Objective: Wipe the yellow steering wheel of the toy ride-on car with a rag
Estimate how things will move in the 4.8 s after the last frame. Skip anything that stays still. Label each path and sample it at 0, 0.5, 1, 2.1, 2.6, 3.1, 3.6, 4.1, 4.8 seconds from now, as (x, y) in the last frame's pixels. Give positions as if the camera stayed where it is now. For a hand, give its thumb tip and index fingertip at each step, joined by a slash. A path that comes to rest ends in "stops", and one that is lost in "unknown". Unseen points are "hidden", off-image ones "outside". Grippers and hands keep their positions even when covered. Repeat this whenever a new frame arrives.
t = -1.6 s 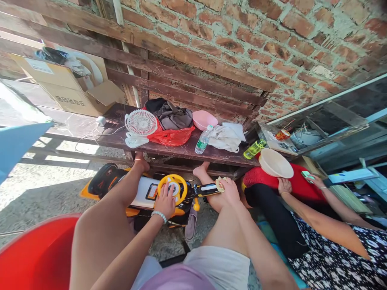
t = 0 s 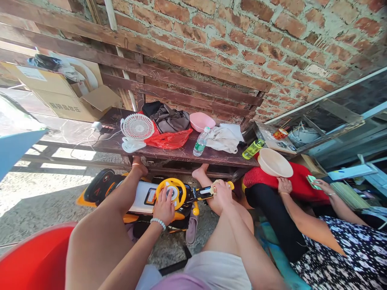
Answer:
yellow and red rag: (215, 190) (213, 190) (192, 195) (204, 186) (209, 178) (210, 182) (212, 188) (209, 198) (210, 196)
right hand: (216, 192)/(212, 188) (215, 191)/(211, 189) (198, 201)/(189, 193) (208, 190)/(205, 187) (208, 181)/(209, 177) unknown

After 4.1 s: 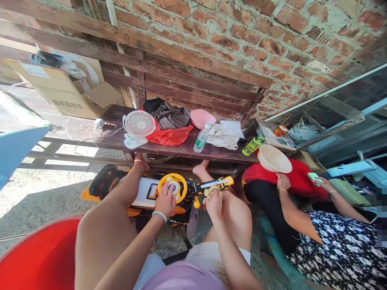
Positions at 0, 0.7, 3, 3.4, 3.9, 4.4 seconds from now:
yellow and red rag: (210, 193) (211, 191) (203, 195) (196, 184) (221, 178) (208, 181)
right hand: (209, 198)/(211, 189) (209, 197)/(211, 188) (204, 202)/(202, 190) (197, 187)/(197, 180) (225, 180)/(223, 176) (207, 181)/(208, 179)

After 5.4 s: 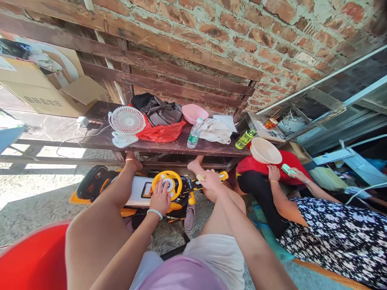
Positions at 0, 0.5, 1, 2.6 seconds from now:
yellow and red rag: (201, 178) (191, 229) (179, 194) hidden
right hand: (203, 181)/(203, 179) (189, 218)/(190, 216) (174, 196)/(184, 185) unknown

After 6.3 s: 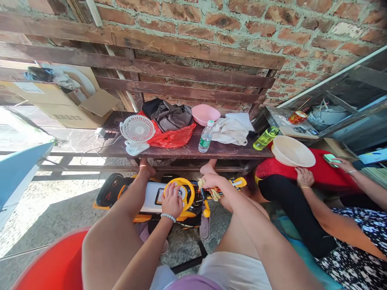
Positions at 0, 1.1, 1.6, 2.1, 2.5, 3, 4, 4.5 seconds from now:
yellow and red rag: (207, 188) (218, 219) (219, 213) (212, 203) (209, 202) (209, 202) (201, 185) (233, 183)
right hand: (198, 185)/(201, 183) (213, 212)/(214, 209) (216, 208)/(220, 204) (206, 197)/(213, 198) (204, 198)/(210, 201) (210, 201)/(212, 199) (199, 187)/(201, 185) (234, 183)/(239, 174)

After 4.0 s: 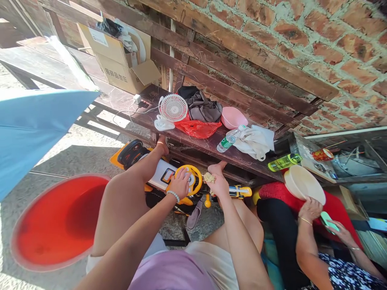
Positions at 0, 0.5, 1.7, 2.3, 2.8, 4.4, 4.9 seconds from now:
yellow and red rag: (209, 180) (238, 190) (226, 194) (226, 198) (237, 192) hidden (228, 190)
right hand: (207, 180)/(209, 179) (240, 190)/(248, 183) (224, 196)/(225, 188) (223, 200)/(228, 193) (236, 189)/(239, 185) unknown

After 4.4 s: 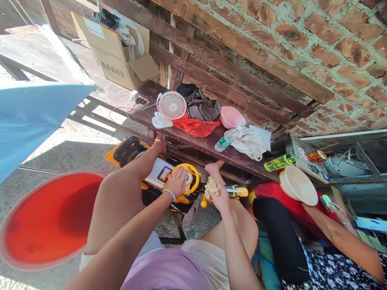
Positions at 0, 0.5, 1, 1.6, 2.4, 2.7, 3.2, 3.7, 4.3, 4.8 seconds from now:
yellow and red rag: hidden (225, 189) (230, 189) (219, 193) (231, 187) (194, 165) (192, 175) (182, 191) (172, 175) (181, 197)
left hand: (184, 181)/(188, 172) (184, 181)/(187, 172) (184, 181)/(188, 172) (184, 181)/(188, 172) (184, 181)/(187, 173) (184, 182)/(187, 172) (184, 182)/(188, 173) (178, 186)/(177, 173) (170, 177)/(177, 177) (172, 180)/(176, 179)

